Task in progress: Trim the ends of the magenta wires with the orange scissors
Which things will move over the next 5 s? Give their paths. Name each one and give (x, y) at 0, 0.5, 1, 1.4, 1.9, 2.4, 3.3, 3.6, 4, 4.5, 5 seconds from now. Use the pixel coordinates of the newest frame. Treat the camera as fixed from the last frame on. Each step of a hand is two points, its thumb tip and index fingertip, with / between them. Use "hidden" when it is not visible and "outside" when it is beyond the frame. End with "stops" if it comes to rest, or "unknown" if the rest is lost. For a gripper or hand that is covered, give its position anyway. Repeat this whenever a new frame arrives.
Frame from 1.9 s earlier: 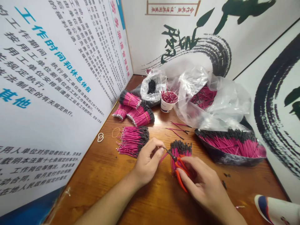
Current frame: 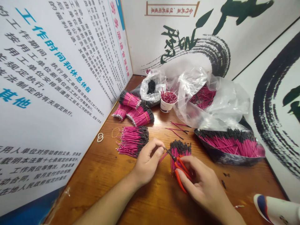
orange-handled scissors: (179, 166) (178, 166) (179, 166) (179, 167) (181, 167) (181, 165) (189, 163) (196, 158) (194, 165) (194, 164) (188, 167)
left hand: (162, 147)/(165, 152) (163, 147)/(164, 153) (163, 147)/(164, 152) (164, 148)/(165, 153) (163, 146)/(164, 152) (162, 146)/(163, 148) (166, 152)/(164, 150) (165, 151)/(163, 144) (166, 150)/(163, 147) (168, 151)/(165, 147) (171, 158)/(169, 157)
right hand: (179, 170)/(178, 166) (179, 170)/(178, 167) (179, 170)/(178, 167) (179, 171)/(178, 168) (180, 170)/(179, 167) (179, 168)/(179, 163) (186, 163)/(186, 158) (193, 161)/(193, 155) (194, 167)/(192, 161) (192, 166)/(190, 161) (188, 171)/(186, 167)

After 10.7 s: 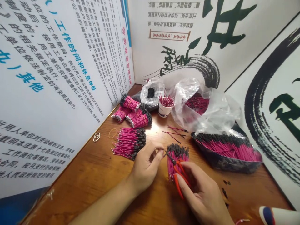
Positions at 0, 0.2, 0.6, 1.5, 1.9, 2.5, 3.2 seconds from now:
orange-handled scissors: (178, 171) (179, 171) (179, 173) (182, 175) (182, 175) (186, 170) (193, 165)
magenta wire with black tip: (162, 157) (162, 157) (161, 156) (161, 155) (161, 155) (151, 145) hidden
left hand: (162, 151)/(165, 154) (163, 151)/(165, 154) (163, 151)/(165, 155) (164, 152)/(166, 156) (164, 152)/(166, 155) (154, 145)/(156, 145) (139, 134)/(141, 134)
right hand: (179, 176)/(177, 169) (180, 177)/(178, 170) (179, 177)/(178, 170) (180, 177)/(180, 173) (179, 177)/(180, 172) (184, 172)/(184, 168) (191, 167)/(193, 165)

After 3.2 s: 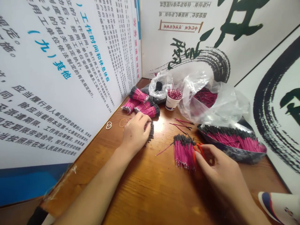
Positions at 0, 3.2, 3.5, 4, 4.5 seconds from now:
orange-handled scissors: (198, 152) (211, 160) (203, 157) (208, 150) (196, 148)
magenta wire with black tip: (165, 149) (170, 143) hidden hidden hidden
left hand: (149, 123)/(151, 123) (169, 142)/(169, 141) (175, 135)/(172, 142) (177, 132)/(175, 135) (177, 130)/(176, 135)
right hand: (196, 153)/(198, 152) (228, 162)/(220, 155) (206, 160)/(212, 164) (205, 153)/(210, 150) (195, 149)/(196, 144)

